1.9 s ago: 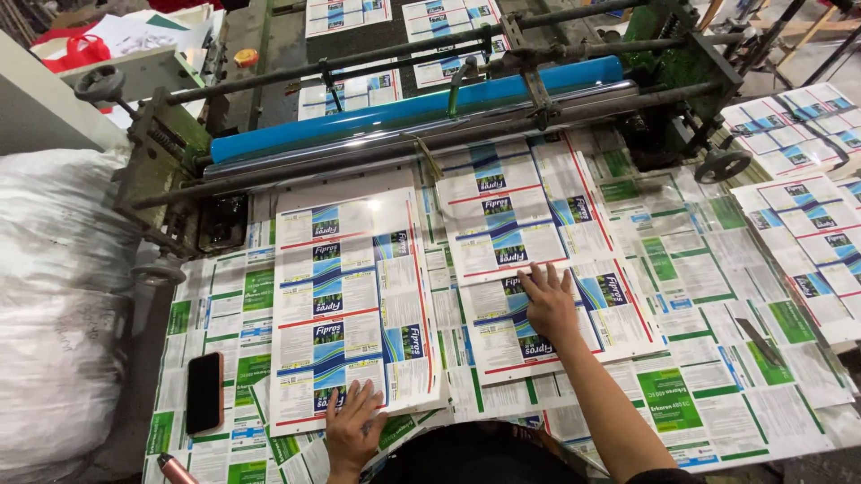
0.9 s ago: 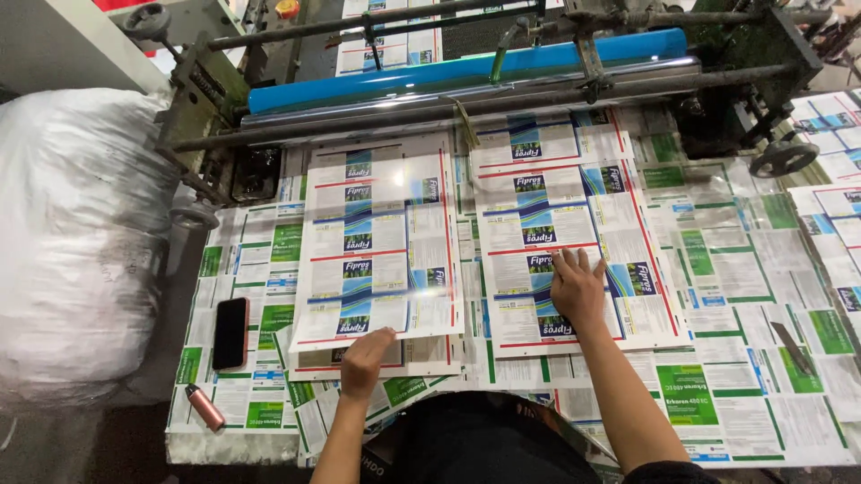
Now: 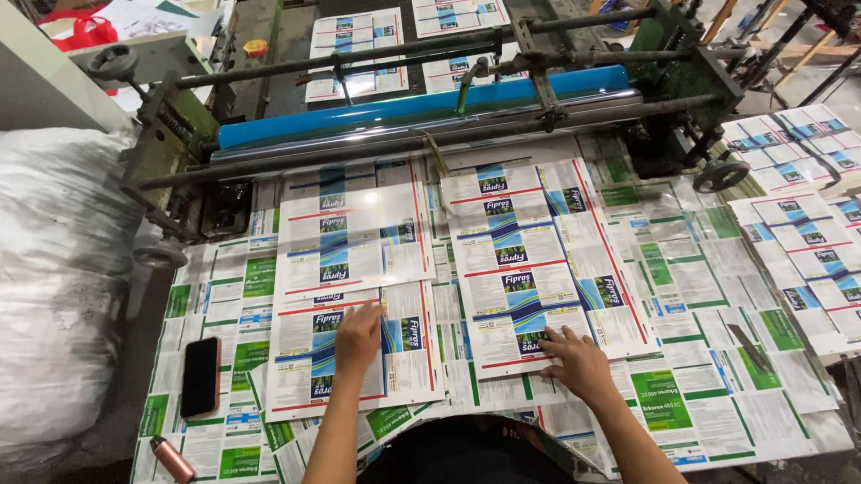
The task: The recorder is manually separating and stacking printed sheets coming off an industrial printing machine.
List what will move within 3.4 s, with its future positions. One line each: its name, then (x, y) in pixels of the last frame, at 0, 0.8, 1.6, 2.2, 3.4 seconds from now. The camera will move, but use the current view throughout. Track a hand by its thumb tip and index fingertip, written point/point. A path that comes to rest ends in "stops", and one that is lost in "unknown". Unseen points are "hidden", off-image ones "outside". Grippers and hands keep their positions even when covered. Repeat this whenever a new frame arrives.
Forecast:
printed Fipros sheet: (352, 226) (387, 10) stops
printed Fipros sheet: (545, 262) (561, 245) (544, 219) (546, 207) (490, 33)
printed Fipros sheet: (352, 350) (352, 350) (364, 290) (367, 301) (361, 267)
left hand: (378, 316)/(383, 307) (384, 401)/(379, 382) (373, 395)/(374, 383) (377, 402)/(378, 389) (363, 353)/(377, 344)
right hand: (545, 374)/(539, 339) (570, 334)/(567, 326) (544, 325)/(525, 301) (536, 291)/(520, 273) (540, 302)/(527, 283)

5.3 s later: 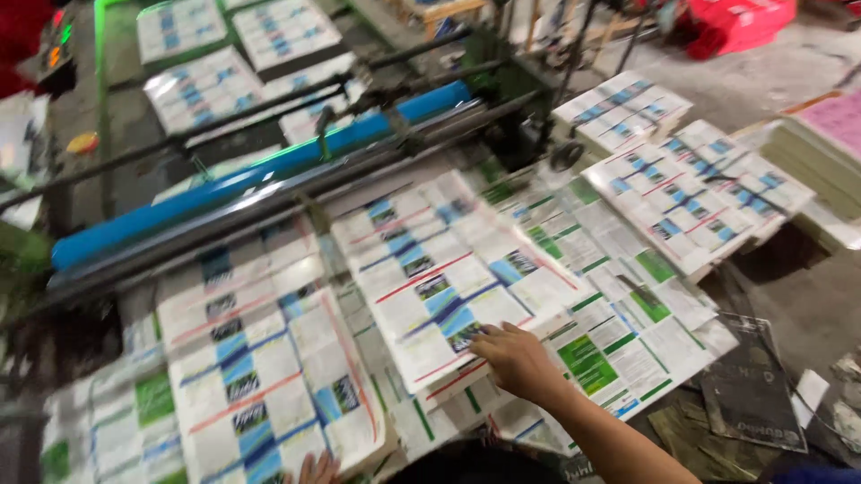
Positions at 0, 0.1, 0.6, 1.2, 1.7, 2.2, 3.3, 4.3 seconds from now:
printed Fipros sheet: (451, 276) (443, 271) (418, 256) (406, 237) (401, 222) (294, 94) stops
printed Fipros sheet: (276, 383) (276, 383) (276, 383) (269, 365) (271, 365) (226, 383) (235, 306) (186, 144)
printed Fipros sheet: hidden hidden (434, 343) (434, 343) (434, 343) (434, 343) (434, 343) (413, 277)
printed Fipros sheet: hidden hidden hidden hidden hidden (256, 479) (256, 479) (244, 411)
left hand: (336, 476)/(335, 452) (336, 468)/(335, 453) (334, 455)/(330, 448) (336, 452)/(334, 444) (330, 448)/(331, 446) (285, 441)/(294, 430) (301, 361)/(299, 347) (339, 456)/(331, 439)
right hand: (488, 355)/(472, 349) (491, 367)/(474, 360) (478, 349)/(455, 335) (456, 312)/(437, 301) (452, 301)/(433, 286) (453, 305)/(440, 294) (480, 376)/(461, 338) (475, 323)/(474, 320)

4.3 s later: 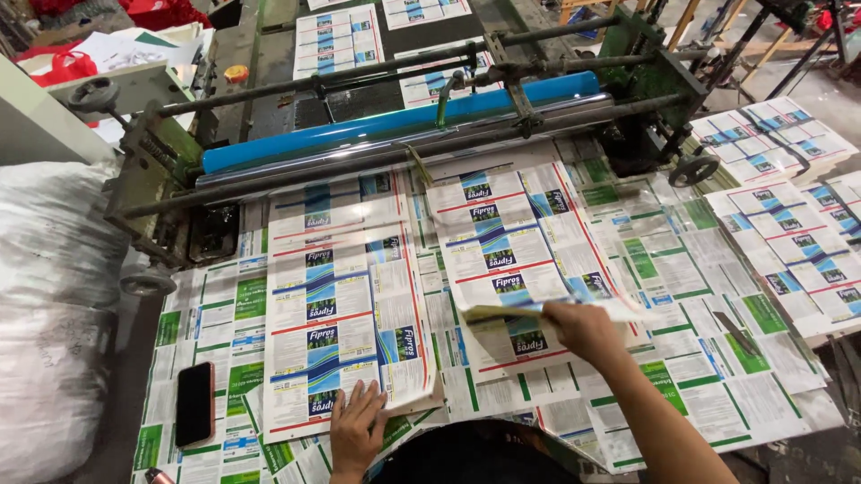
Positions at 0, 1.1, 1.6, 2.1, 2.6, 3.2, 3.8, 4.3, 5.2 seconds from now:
printed Fipros sheet: (525, 242) (514, 231) (522, 219) (434, 15) stops
printed Fipros sheet: (343, 329) (348, 305) (353, 310) (351, 307) (348, 302) (332, 282) (334, 241) (332, 89) (332, 89)
printed Fipros sheet: (538, 343) (538, 343) (538, 343) (538, 343) (538, 343) (538, 343) (538, 343) (519, 254) (505, 255)
right hand: (546, 323)/(545, 319) (540, 334)/(521, 315) (527, 302)/(508, 285) (527, 300)/(512, 285) (530, 300)/(516, 283) (531, 296)/(523, 283) (532, 369)/(529, 324) (533, 353)/(531, 347) (548, 380)/(529, 360)

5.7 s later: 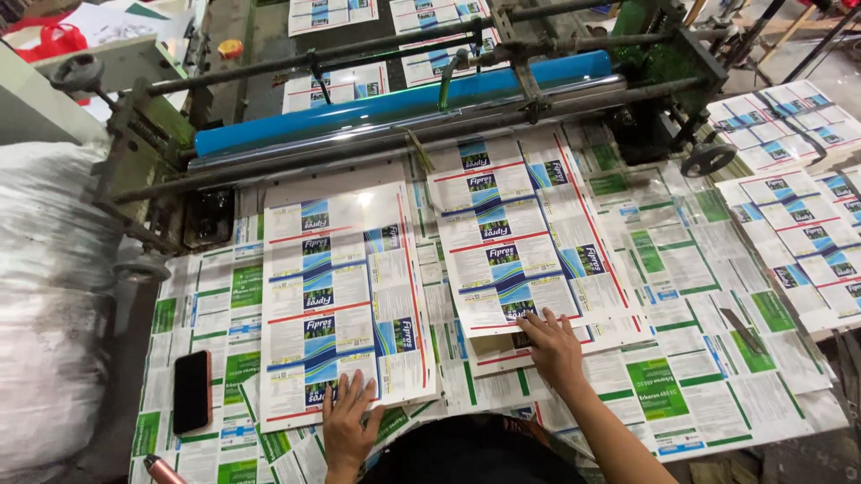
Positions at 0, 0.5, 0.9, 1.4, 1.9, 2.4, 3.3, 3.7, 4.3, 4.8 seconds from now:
printed Fipros sheet: (518, 229) (522, 218) (512, 199) (475, 16) stops
printed Fipros sheet: (343, 302) (343, 302) (345, 306) (348, 303) (335, 299) (339, 264) (327, 68) stops
printed Fipros sheet: (552, 343) (552, 343) (552, 343) (552, 343) (552, 343) (552, 343) (552, 343) (578, 232) (535, 235) (517, 210)
left hand: (381, 402)/(372, 380) (384, 402)/(374, 381) (381, 404)/(372, 382) (364, 391)/(364, 389) (338, 389)/(350, 374) (354, 355)/(366, 344) (372, 325)/(368, 312) stops
right hand: (536, 337)/(519, 316) (533, 310)/(516, 292) (524, 288)/(507, 269) (522, 289)/(504, 269) (523, 290)/(507, 271) (526, 292)/(513, 275) (530, 373)/(517, 309) (534, 337)/(532, 334) (537, 353)/(518, 334) (526, 300)/(504, 282)

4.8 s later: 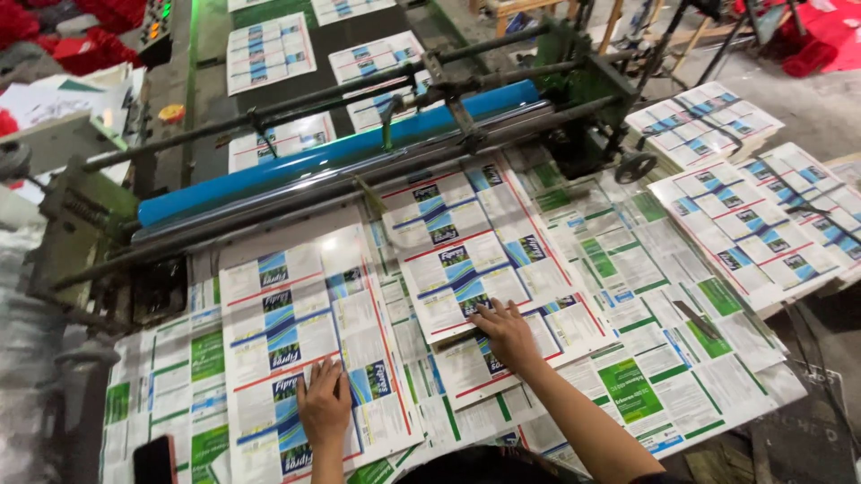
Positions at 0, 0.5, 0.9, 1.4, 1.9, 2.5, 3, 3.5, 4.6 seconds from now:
printed Fipros sheet: (471, 249) (466, 216) (362, 130) stops
printed Fipros sheet: (312, 356) (312, 356) (312, 356) (312, 356) (312, 356) (259, 423) (246, 352) (267, 320) (199, 194)
printed Fipros sheet: (518, 352) (518, 352) (518, 352) (518, 352) (518, 352) (518, 352) (518, 352) (481, 287) (438, 302)
left hand: (344, 373)/(338, 363) (344, 376)/(338, 365) (347, 372)/(341, 362) (348, 392)/(339, 372) (351, 452)/(347, 435) (341, 447)/(344, 437) (330, 392)/(334, 383) (340, 388)/(326, 367) (346, 457)/(338, 434)
right hand: (495, 331)/(472, 315) (496, 324)/(475, 305) (486, 320)/(474, 306) (491, 355)/(486, 334) (510, 379)/(507, 352) (515, 376)/(515, 350) (513, 383)/(517, 351) (510, 376)/(506, 350) (509, 372)/(496, 351)

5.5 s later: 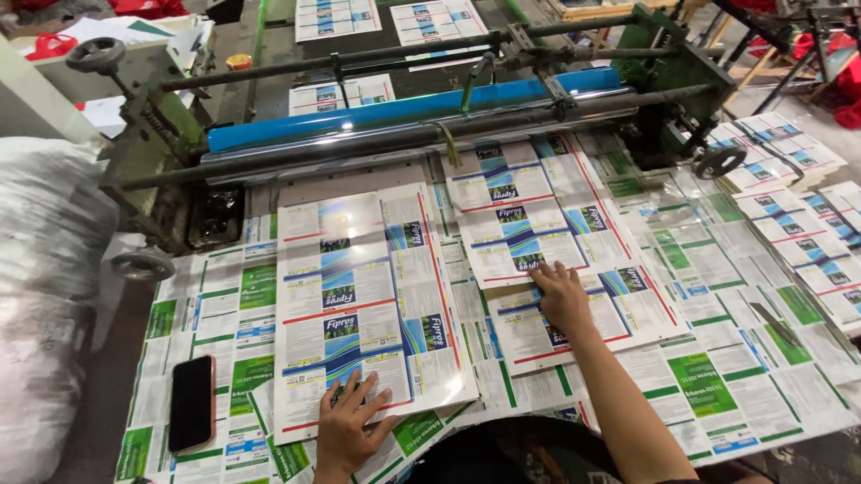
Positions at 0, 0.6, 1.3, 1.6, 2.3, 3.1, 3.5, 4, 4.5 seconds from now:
printed Fipros sheet: (531, 208) (465, 72) stops
printed Fipros sheet: (370, 309) (368, 308) (354, 276) (361, 267) (357, 244) (352, 198) stops
printed Fipros sheet: (588, 316) (588, 316) (588, 316) (588, 316) (588, 316) (566, 266) (574, 256) (551, 236) (543, 216)
printed Fipros sheet: hidden hidden (379, 383) (379, 383) (379, 383) (379, 383) (387, 327) (375, 317) (380, 319)
left hand: (395, 417)/(389, 394) (381, 406)/(385, 394) (376, 382)/(386, 374) (378, 360)/(387, 353) (382, 339)/(385, 330) (376, 421)/(369, 390) (372, 414)/(372, 399) (376, 410)/(376, 396) (377, 406)/(377, 395)
right hand: (551, 288)/(531, 269) (548, 285)/(543, 270) (547, 285)/(544, 272) (548, 285)/(545, 273) (547, 286)/(545, 273) (562, 353)/(548, 328) (569, 346)/(556, 331) (546, 335)/(537, 314) (543, 296)/(526, 276)

